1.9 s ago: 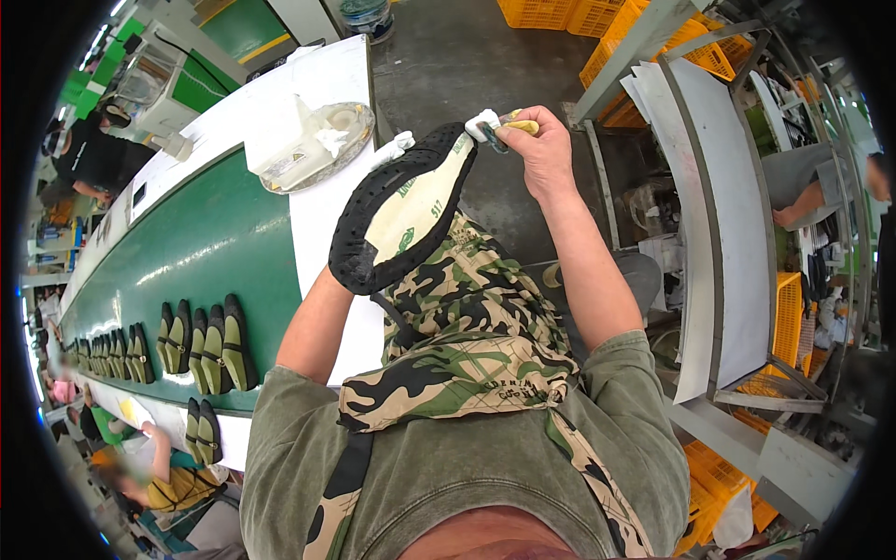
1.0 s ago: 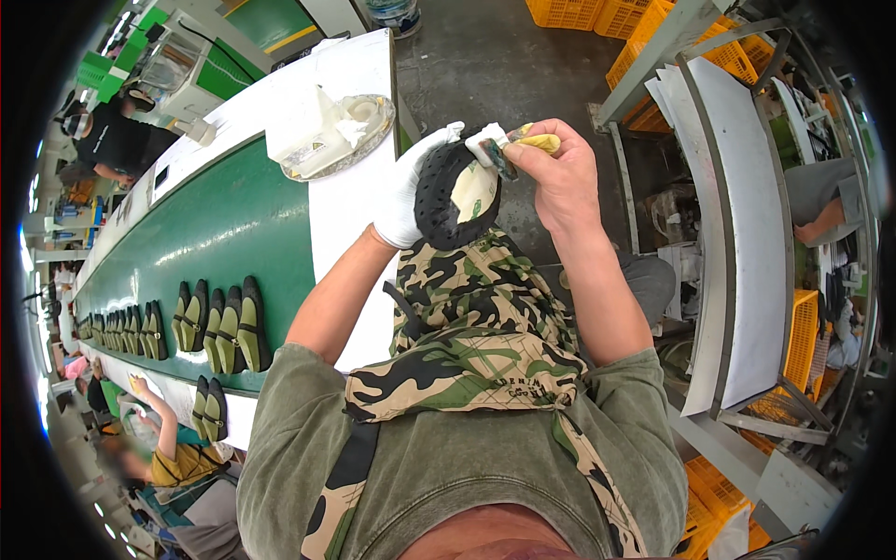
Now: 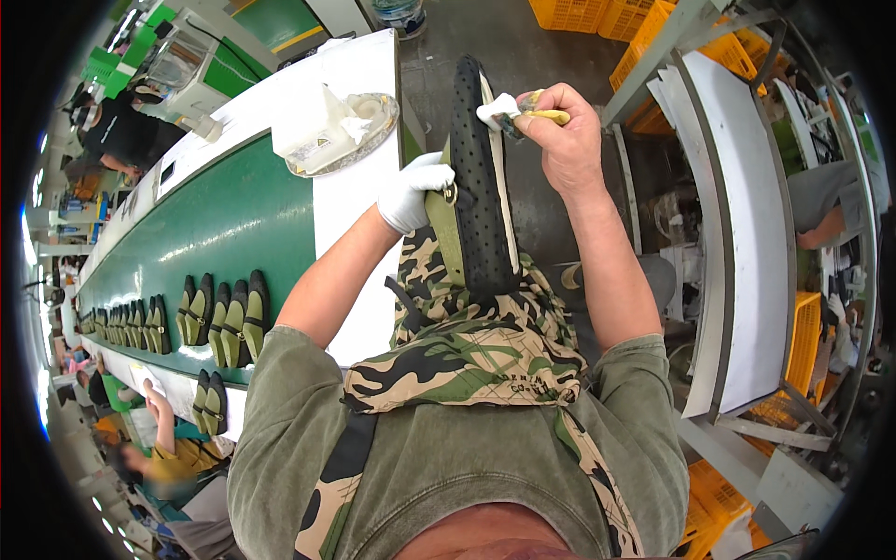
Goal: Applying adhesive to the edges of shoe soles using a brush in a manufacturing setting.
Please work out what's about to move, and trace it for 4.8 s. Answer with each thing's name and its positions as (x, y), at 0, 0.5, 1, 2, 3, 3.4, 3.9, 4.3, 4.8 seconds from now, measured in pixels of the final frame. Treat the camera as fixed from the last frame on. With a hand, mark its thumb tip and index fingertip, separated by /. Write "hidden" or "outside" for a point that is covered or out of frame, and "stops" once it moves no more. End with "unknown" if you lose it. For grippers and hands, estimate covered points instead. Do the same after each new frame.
yellow-handled adhesive brush with white pad: (518, 115) (566, 200) (606, 191) (604, 194) (613, 203) (615, 170) (534, 136) (414, 154) (420, 159)
olive and black dotted strap shoe: (476, 182) (491, 162) (527, 149) (743, 83) stops
olive and black dotted strap shoe: (256, 315) (256, 315) (256, 315) (256, 315) (256, 315) (259, 317) (248, 292) (264, 240) (292, 237)
left hand: (451, 172)/(479, 162) (459, 135)/(479, 125) (500, 128)/(513, 123) (769, 75)/(758, 71) (368, 235)/(362, 215) (286, 321)/(270, 323) (266, 290)/(271, 277) (366, 240)/(338, 208) (399, 232)/(386, 180)
right hand: (521, 121)/(537, 114) (568, 208)/(583, 202) (606, 197)/(618, 195) (603, 197)/(610, 198) (619, 201)/(622, 202) (622, 166)/(621, 166) (535, 133)/(543, 130) (413, 152)/(421, 144) (417, 155)/(428, 148)

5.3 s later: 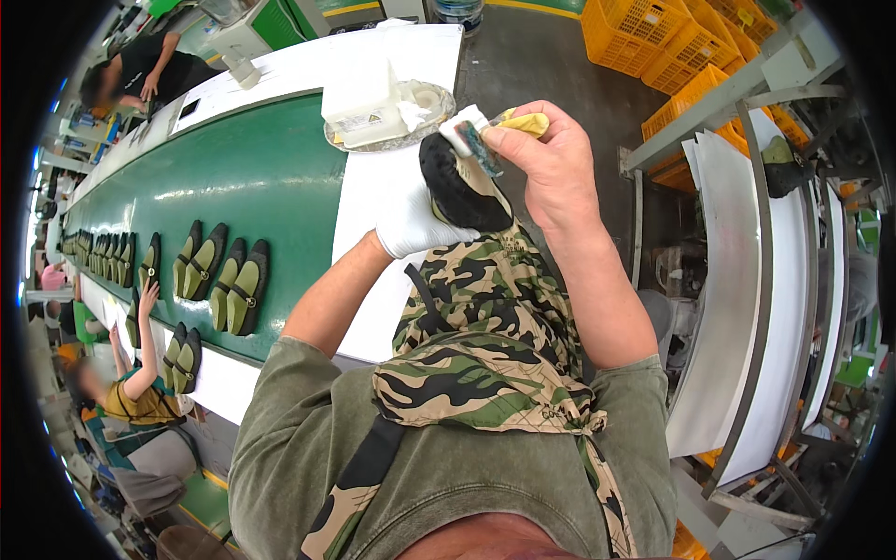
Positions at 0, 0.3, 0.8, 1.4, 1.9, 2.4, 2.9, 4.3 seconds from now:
yellow-handled adhesive brush with white pad: (493, 133) (502, 100) (506, 120) (543, 248) (598, 234) (612, 243) (622, 240) (617, 192)
olive and black dotted strap shoe: (463, 186) (464, 208) (467, 215) (502, 205) (595, 173) (850, 230) (831, 265) hidden
olive and black dotted strap shoe: (248, 287) (248, 287) (248, 287) (248, 287) hidden hidden hidden (282, 278)
left hand: (479, 235)/(477, 174) (463, 247)/(475, 185) (446, 213)/(477, 172) (467, 193)/(487, 158) (550, 158)/(563, 131) (846, 173)/(835, 167) (830, 236)/(823, 225) (282, 302)/(266, 291)
right hand: (491, 132)/(505, 122) (503, 99)/(520, 95) (507, 127)/(529, 125) (544, 256)/(558, 245) (597, 242)/(611, 236) (613, 246)/(620, 246) (622, 243)/(628, 245) (627, 189)/(628, 187)

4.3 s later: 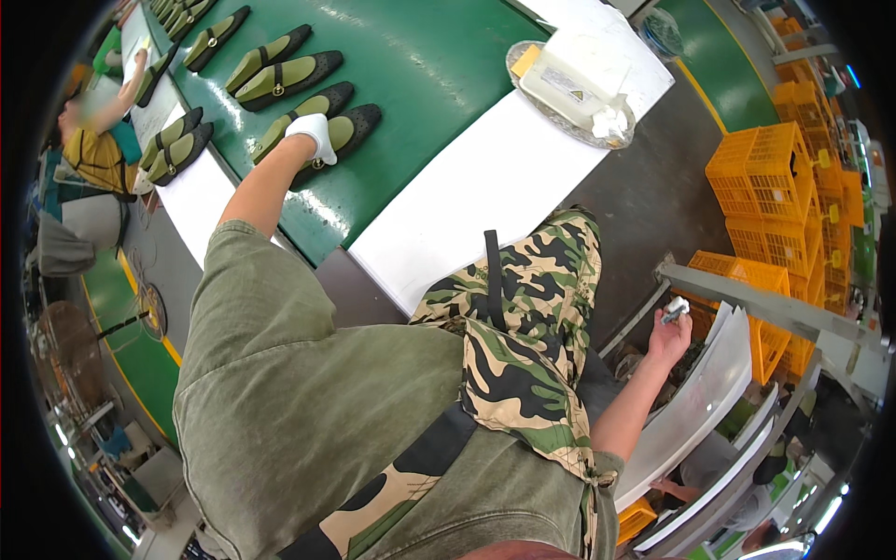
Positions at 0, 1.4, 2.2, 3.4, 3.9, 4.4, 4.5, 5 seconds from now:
yellow-handled adhesive brush with white pad: (673, 311) (663, 260) (736, 265) (708, 314) (666, 364) (672, 377) (659, 363) (645, 349)
olive and black dotted strap shoe: (343, 136) (626, 273) (670, 305) (661, 317) (690, 338) (745, 357) (799, 364) (771, 500)
left hand: (330, 161)/(319, 137) (591, 264)/(632, 243) (612, 310)/(649, 254) (644, 266)/(650, 261) (684, 288)/(686, 273) (754, 315)/(753, 280) (821, 340)/(819, 309) unknown
right hand: (682, 316)/(683, 314) (664, 258)/(671, 263) (736, 266)/(743, 273) (700, 322)/(710, 324) (658, 370)/(671, 374) (662, 380)/(667, 385) (653, 364)/(657, 369) (645, 351)/(646, 354)

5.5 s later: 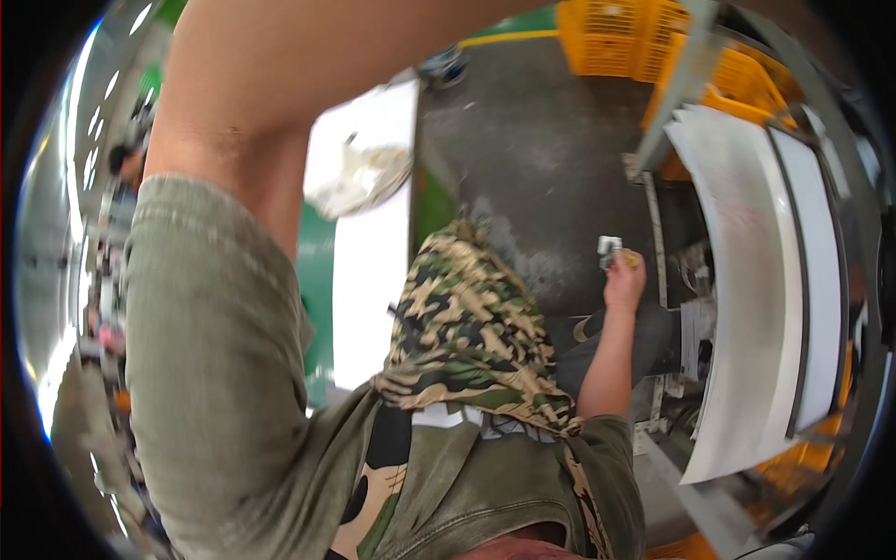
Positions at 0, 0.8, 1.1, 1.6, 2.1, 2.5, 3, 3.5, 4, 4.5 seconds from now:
yellow-handled adhesive brush with white pad: (613, 253) (441, 154) (396, 152) (394, 154) (436, 146) (410, 164) (427, 178) (391, 155) (409, 114) (446, 198)
olive and black dotted strap shoe: hidden (311, 343) (313, 344) (313, 346) (298, 310) (311, 234) (338, 229) (385, 199) (403, 219) (398, 216)
right hand: (617, 252)/(623, 252) (442, 154)/(444, 149) (400, 149)/(399, 147) (399, 149)/(396, 150) (431, 145)/(439, 140) (416, 156)/(420, 152) (425, 177)/(436, 170) (393, 152)/(405, 138) (412, 116)/(425, 109) (452, 206)/(462, 194)

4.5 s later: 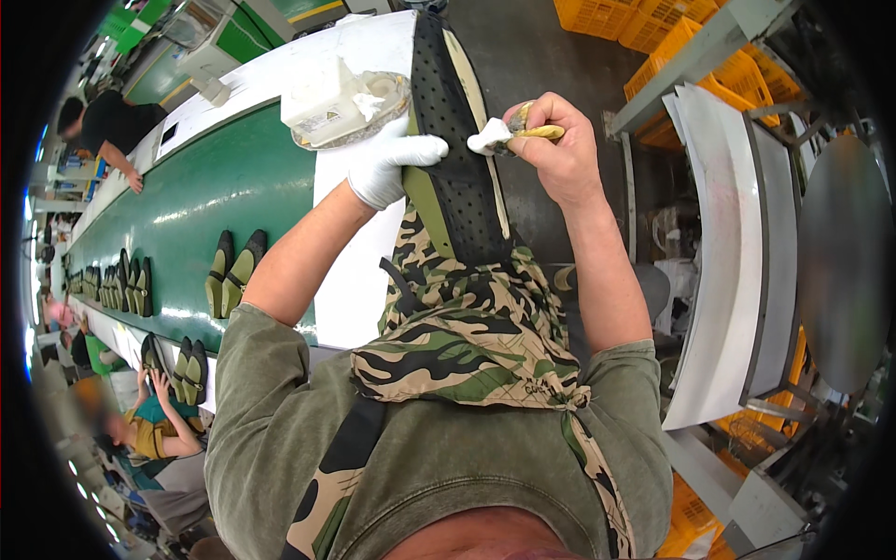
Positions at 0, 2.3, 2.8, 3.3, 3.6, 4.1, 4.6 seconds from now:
yellow-handled adhesive brush with white pad: (511, 134) (623, 218) (599, 229) (584, 213) (583, 207) (567, 186) (489, 126)
olive and black dotted strap shoe: (244, 273) (244, 273) (244, 273) (244, 273) (244, 273) (244, 273) (273, 271)
white plastic glue container on foil tray: (330, 104) (330, 104) (335, 106) (339, 113) (337, 122) (332, 126) (327, 119)
right hand: (517, 144)/(533, 133) (627, 224)/(633, 221) (607, 232)/(611, 233) (593, 214)/(600, 215) (592, 208)/(598, 210) (575, 186)/(579, 185) (491, 124)/(497, 117)

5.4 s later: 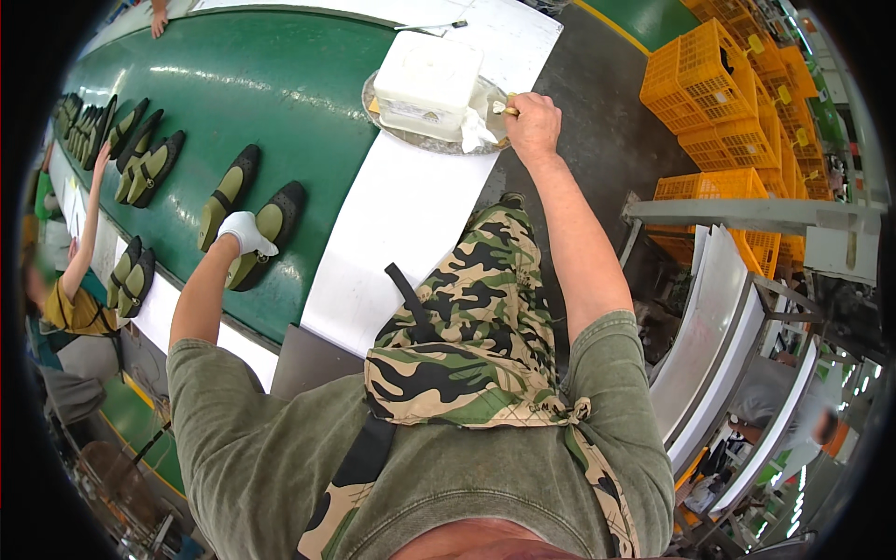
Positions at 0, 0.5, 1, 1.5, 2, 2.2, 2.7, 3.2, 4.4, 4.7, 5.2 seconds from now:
yellow-handled adhesive brush with white pad: (507, 109) (553, 134) (608, 209) (631, 259) (696, 278) (704, 253) (649, 296) (639, 341) (626, 321) stops
olive and black dotted strap shoe: (266, 234) (327, 190) (527, 249) (594, 298) (635, 301) (626, 324) (633, 326) (654, 330) (741, 348) (764, 356) (748, 340)
left hand: (272, 251)/(251, 231) (303, 177)/(316, 166) (494, 228)/(514, 193) (560, 262)/(598, 225) (573, 305)/(600, 248) (571, 319)/(595, 264) (592, 262)/(598, 245) (608, 232)/(615, 218) (741, 261)/(732, 256) (773, 338)/(766, 317) (760, 333)/(757, 318)
right hand: (511, 114)/(511, 108) (554, 131)/(561, 132) (606, 211)/(619, 209) (634, 258)/(643, 258) (695, 284)/(703, 280) (702, 258)/(710, 264) (643, 304)/(658, 305) (631, 348)/(646, 348) (625, 324)/(628, 327) stops

